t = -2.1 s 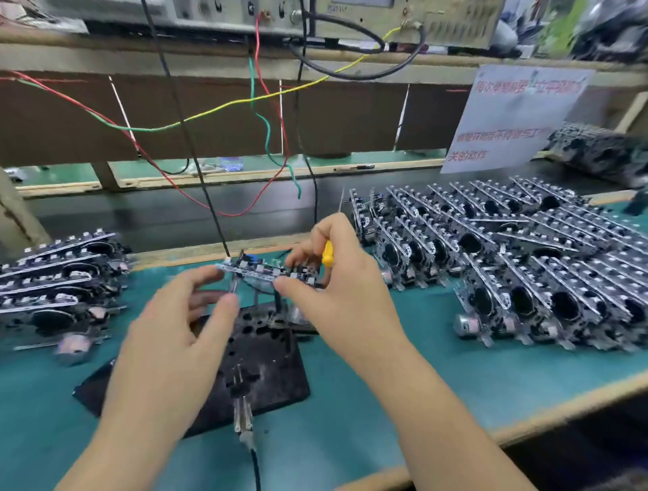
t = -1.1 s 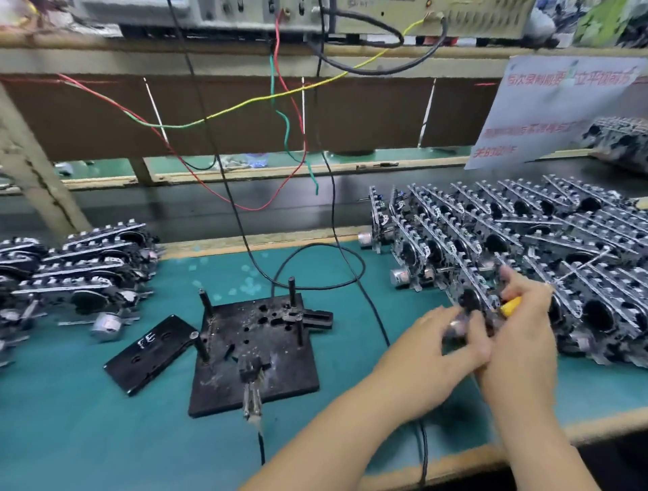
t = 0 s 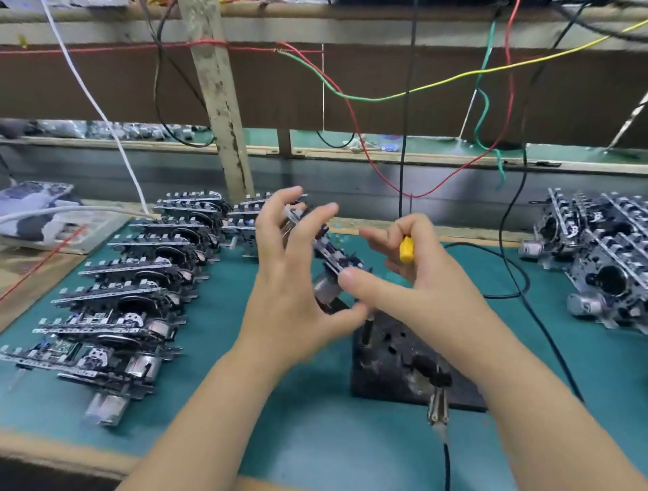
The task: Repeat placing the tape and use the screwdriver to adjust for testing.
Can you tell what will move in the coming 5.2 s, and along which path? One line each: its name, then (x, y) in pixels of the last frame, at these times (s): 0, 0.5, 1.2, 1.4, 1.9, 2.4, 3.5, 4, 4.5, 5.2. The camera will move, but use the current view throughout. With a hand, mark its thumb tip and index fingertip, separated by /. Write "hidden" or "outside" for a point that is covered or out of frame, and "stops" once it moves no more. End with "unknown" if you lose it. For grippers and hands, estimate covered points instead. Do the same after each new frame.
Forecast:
yellow-handled screwdriver: (407, 248) (470, 268) (476, 273) (499, 273) (500, 275) (500, 270) (497, 279) (511, 303) (564, 241) (484, 231)
black cassette tape marked FE: (314, 331) (314, 331) (314, 331) (314, 331) (361, 263) (431, 285) (424, 279) (427, 278) (431, 280) (424, 282)
metal cassette deck mechanism: (326, 255) (426, 304) (426, 306) (428, 308) (432, 311) (441, 321) (439, 318) (444, 312) (447, 315) (439, 320)
left hand: (362, 291)/(333, 208) (393, 338)/(391, 227) (382, 337)/(376, 246) (385, 334)/(374, 245) (342, 287)/(337, 264) (419, 306)/(419, 286) (441, 360)/(432, 305) (448, 352)/(436, 288) (454, 356)/(432, 291) (434, 353)/(429, 300)
right hand: (343, 280)/(385, 253) (438, 352)/(448, 274) (450, 349)/(461, 281) (475, 348)/(486, 283) (472, 352)/(484, 285) (450, 272)/(484, 269) (454, 279)/(480, 276) (458, 302)/(481, 298) (522, 252)/(520, 252) (457, 248)/(480, 225)

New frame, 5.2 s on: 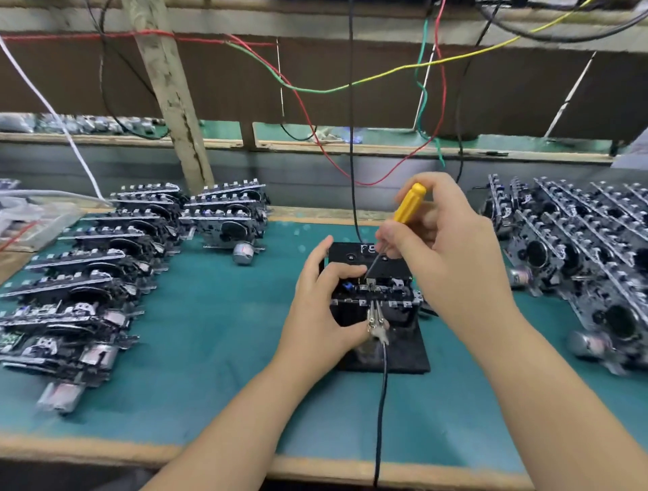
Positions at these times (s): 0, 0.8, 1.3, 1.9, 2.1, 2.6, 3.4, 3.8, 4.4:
yellow-handled screwdriver: (406, 209) (403, 217) (402, 218) (399, 216) (399, 215) (398, 216) (404, 214) (394, 215) (385, 214)
right hand: (386, 225)/(401, 203) (383, 232)/(399, 211) (381, 232)/(397, 211) (380, 228)/(396, 211) (379, 230)/(397, 211) (375, 225)/(398, 204) (383, 218)/(405, 205) (389, 217)/(378, 199) (361, 233)/(364, 181)

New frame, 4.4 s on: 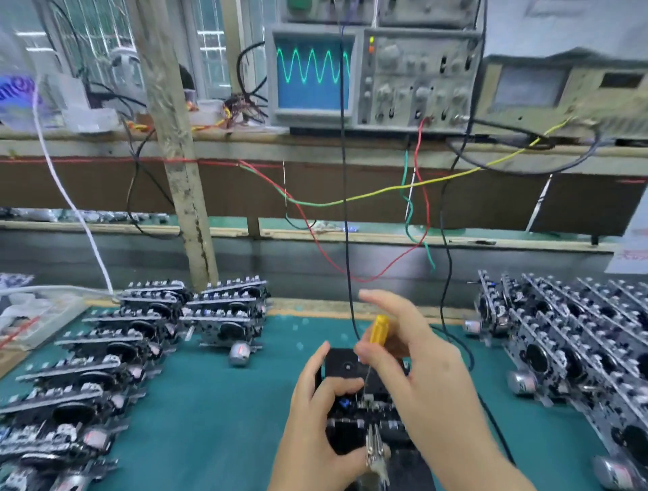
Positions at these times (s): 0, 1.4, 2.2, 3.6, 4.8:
yellow-handled screwdriver: (378, 334) (426, 382) (424, 389) (431, 398) (640, 391)
black cassette tape marked FE: (354, 366) (370, 372) (375, 377) (380, 372) (272, 416)
metal cassette deck mechanism: (367, 410) (365, 407) (367, 411) (369, 409) (553, 399)
left hand: (384, 453)/(368, 392) (386, 456)/(375, 392) (392, 457)/(380, 392) (385, 386)/(370, 343) (580, 429)/(542, 349)
right hand: (356, 349)/(356, 305) (400, 385)/(399, 374) (394, 401)/(399, 376) (391, 434)/(421, 396) (550, 387)/(608, 397)

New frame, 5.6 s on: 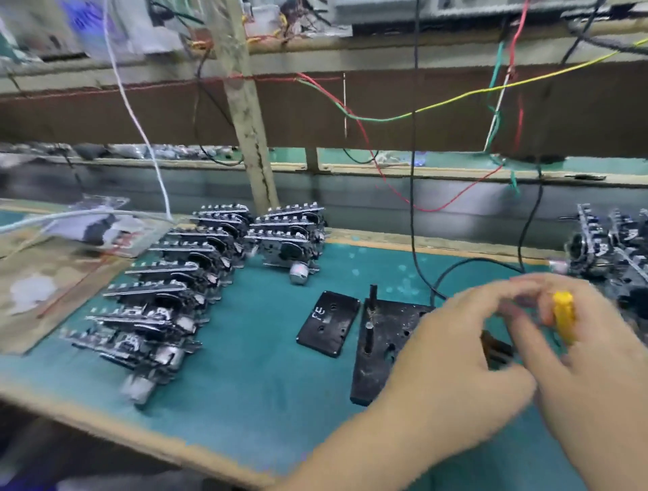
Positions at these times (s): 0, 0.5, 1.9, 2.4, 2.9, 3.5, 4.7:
yellow-handled screwdriver: (564, 316) (392, 284) (446, 285) (484, 284) (492, 289) (495, 297) (499, 293)
black cassette tape marked FE: (328, 323) (328, 323) (328, 323) (328, 323) (328, 323) (334, 319) (427, 297)
metal cassette deck mechanism: (285, 249) (285, 253) (413, 314) (422, 314) (422, 315) (423, 315) (430, 328)
left hand: (507, 360)/(544, 291) (270, 264)/(281, 234) (379, 335)/(387, 243) (373, 337)/(385, 252) (371, 332)/(388, 259) (345, 343)/(322, 291) (412, 329)/(416, 293)
right hand: (507, 309)/(512, 300) (356, 295)/(379, 300) (434, 356)/(443, 302) (461, 365)/(469, 299) (467, 363)/(492, 306) (464, 363)/(498, 314) (449, 294)/(477, 292)

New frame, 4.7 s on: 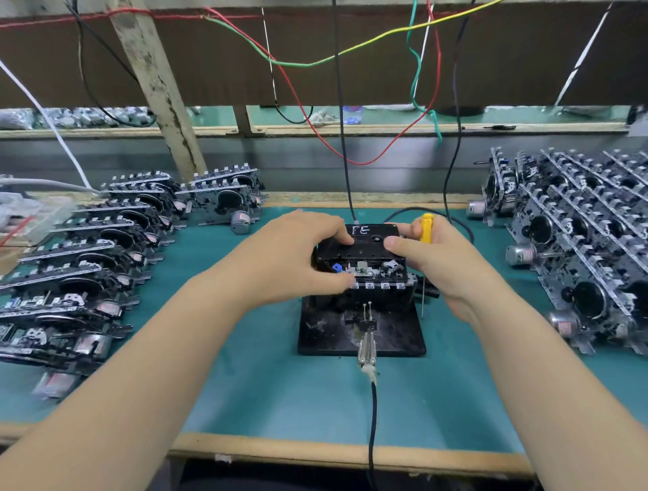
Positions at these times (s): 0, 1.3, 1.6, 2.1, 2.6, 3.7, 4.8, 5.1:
yellow-handled screwdriver: (426, 233) (428, 241) (428, 239) (435, 264) (433, 258) (395, 183) (390, 190) (388, 191)
black cassette tape marked FE: (361, 243) (356, 244) (358, 237) (361, 232) (359, 229) (350, 239) stops
left hand: (350, 276)/(353, 242) (374, 313)/(356, 264) (370, 307)/(357, 261) (366, 298)/(357, 244) (379, 306)/(362, 250) (374, 309)/(361, 260) stops
right hand: (384, 240)/(408, 234) (386, 238)/(410, 239) (387, 240)/(404, 236) (411, 278)/(396, 269) (399, 259)/(412, 266) (374, 198)/(377, 152) (369, 202)/(376, 174) (367, 202)/(376, 175)

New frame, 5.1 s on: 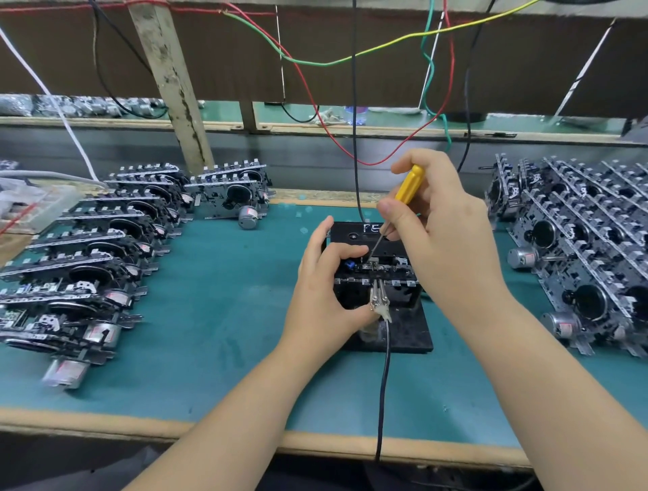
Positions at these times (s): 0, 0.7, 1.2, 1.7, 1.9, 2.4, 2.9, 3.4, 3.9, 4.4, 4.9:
yellow-handled screwdriver: (406, 190) (411, 190) (399, 185) (398, 189) (398, 194) (402, 189) (404, 188) (402, 189) (387, 181) (388, 180) (398, 186)
right hand: (385, 200)/(394, 174) (387, 200)/(400, 178) (376, 191)/(382, 167) (374, 197)/(381, 174) (376, 198)/(382, 178) (385, 202)/(386, 164) (386, 202)/(389, 166) (384, 202)/(389, 164) (376, 194)/(371, 166) (367, 197)/(375, 155) (389, 195)/(385, 164)

